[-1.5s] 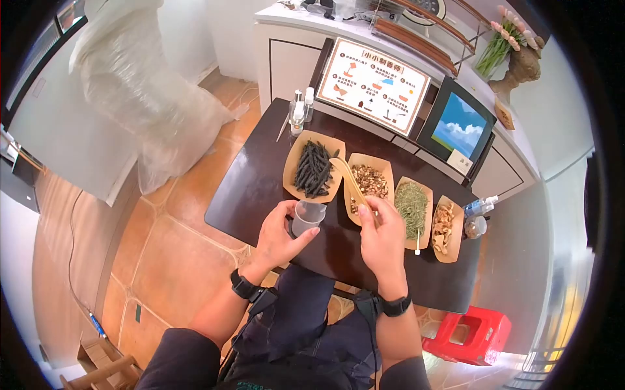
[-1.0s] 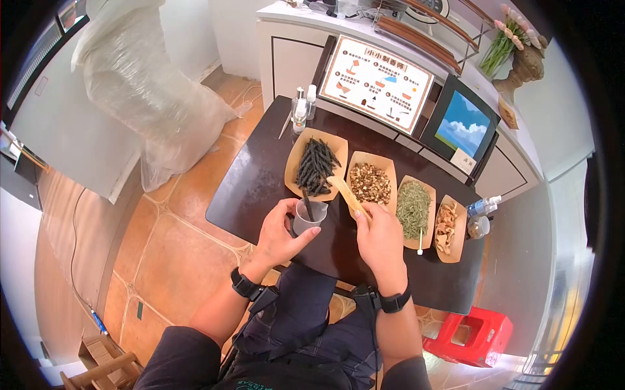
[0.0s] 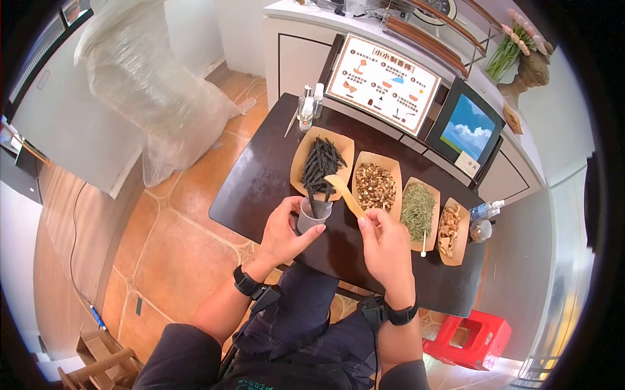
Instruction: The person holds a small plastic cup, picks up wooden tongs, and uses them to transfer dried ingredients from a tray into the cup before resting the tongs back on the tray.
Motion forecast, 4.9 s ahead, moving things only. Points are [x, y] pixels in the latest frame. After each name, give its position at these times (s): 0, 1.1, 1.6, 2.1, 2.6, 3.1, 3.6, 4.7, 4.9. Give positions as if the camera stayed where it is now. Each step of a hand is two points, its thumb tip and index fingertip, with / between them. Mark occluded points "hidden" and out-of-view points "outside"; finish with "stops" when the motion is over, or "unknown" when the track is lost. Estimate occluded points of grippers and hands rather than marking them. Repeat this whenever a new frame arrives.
wooden tongs: [348, 196] [327, 191] [351, 182] [357, 205] [351, 190] [330, 186] [350, 178] [337, 198] [344, 197]
right hand: [363, 220]/[365, 220] [346, 205]/[347, 203] [366, 204]/[367, 195] [377, 231]/[378, 221] [362, 209]/[365, 204] [346, 201]/[349, 197] [364, 198]/[367, 192] [348, 212]/[352, 208] [357, 214]/[361, 209]

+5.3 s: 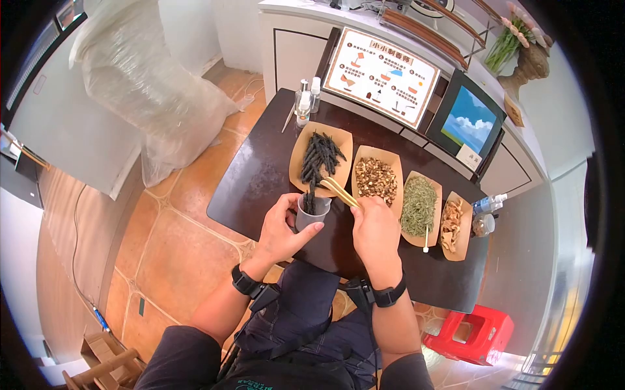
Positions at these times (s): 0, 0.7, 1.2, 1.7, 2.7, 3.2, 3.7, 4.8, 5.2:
wooden tongs: [342, 192] [345, 193] [345, 193] [364, 219] [364, 184] [346, 171] [337, 190] [334, 204] [349, 214]
right hand: [356, 209]/[359, 206] [362, 208]/[365, 207] [361, 208]/[364, 207] [391, 237]/[392, 233] [378, 198]/[383, 198] [356, 188]/[361, 191] [351, 211]/[350, 211] [350, 224]/[352, 218] [382, 222]/[382, 218]

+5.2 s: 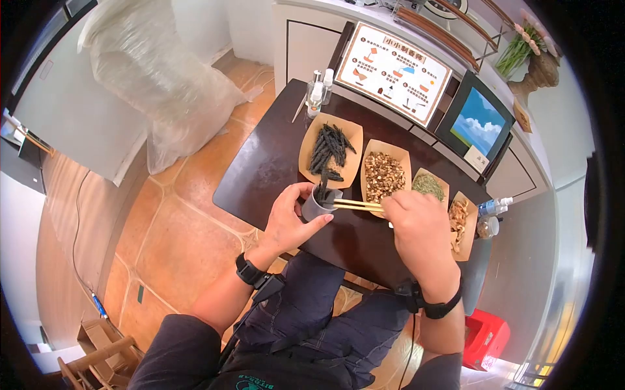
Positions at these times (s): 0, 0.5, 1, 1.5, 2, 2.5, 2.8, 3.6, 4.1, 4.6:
wooden tongs: [358, 206] [358, 172] [350, 179] [366, 174] [351, 193] [350, 178] [349, 175] [355, 179] [341, 201] [353, 205]
right hand: [391, 216]/[392, 212] [387, 190]/[388, 179] [367, 191]/[371, 191] [383, 190]/[386, 187] [369, 213]/[370, 208] [367, 191]/[371, 193] [366, 189]/[371, 189] [370, 194]/[373, 198] [357, 223]/[358, 218] [368, 224]/[370, 219]

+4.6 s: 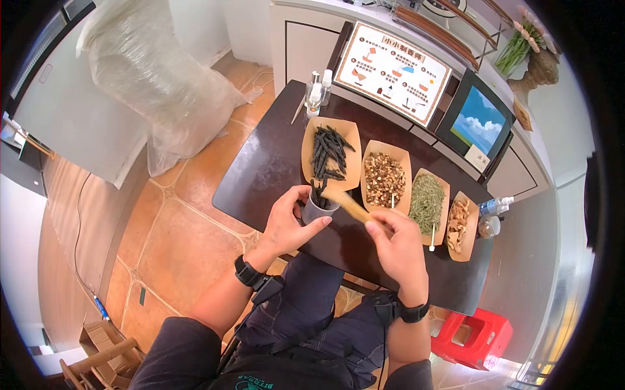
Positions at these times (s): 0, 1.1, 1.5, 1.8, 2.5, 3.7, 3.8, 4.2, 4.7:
wooden tongs: [353, 207] [344, 176] [341, 172] [336, 168] [356, 178] [357, 165] [352, 163] [350, 162] [350, 190]
right hand: [368, 225]/[370, 220] [357, 189]/[363, 196] [354, 185]/[363, 190] [349, 179]/[359, 184] [369, 194]/[372, 200] [365, 180]/[374, 182] [363, 175]/[371, 177] [363, 177]/[369, 180] [365, 213]/[369, 208]

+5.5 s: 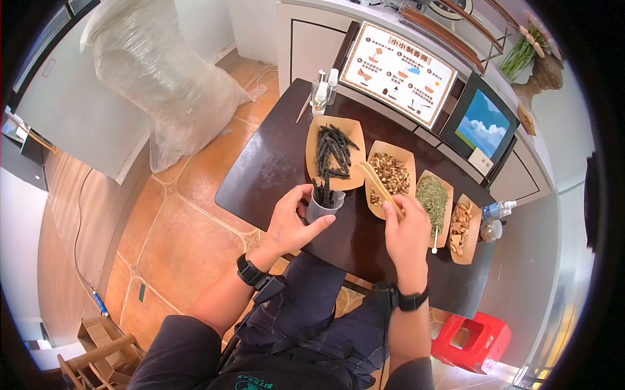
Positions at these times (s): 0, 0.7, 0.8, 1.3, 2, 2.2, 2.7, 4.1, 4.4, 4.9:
wooden tongs: [378, 184] [364, 164] [364, 169] [360, 214] [352, 162] [358, 173] [350, 209] [350, 208] [363, 208] [362, 203]
right hand: [387, 204]/[392, 201] [376, 180]/[382, 183] [377, 188]/[382, 189] [374, 231]/[378, 227] [365, 178]/[370, 180] [373, 196]/[376, 196] [361, 228]/[364, 225] [361, 230]/[362, 229] [379, 230]/[382, 223] [379, 226]/[384, 220]

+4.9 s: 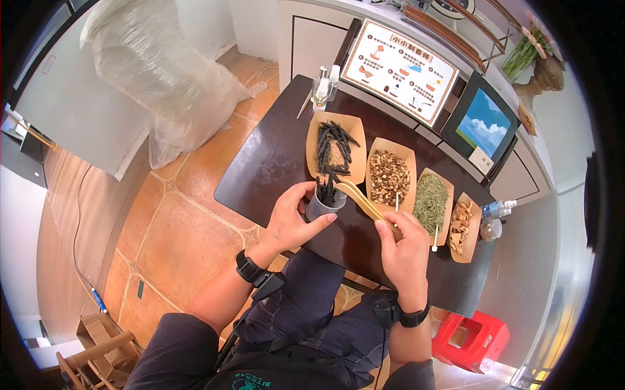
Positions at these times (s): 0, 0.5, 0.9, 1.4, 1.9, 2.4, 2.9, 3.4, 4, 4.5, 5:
wooden tongs: [362, 200] [352, 203] [358, 204] [359, 202] [352, 201] [363, 217] [369, 169] [361, 162] [360, 195] [366, 215] [354, 168]
right hand: [379, 223]/[384, 217] [365, 225]/[368, 220] [378, 223]/[381, 217] [381, 220]/[384, 216] [369, 222]/[372, 217] [379, 235]/[383, 230] [380, 185]/[386, 185] [374, 175]/[380, 178] [374, 218]/[376, 218] [381, 236]/[386, 233] [365, 180]/[372, 184]

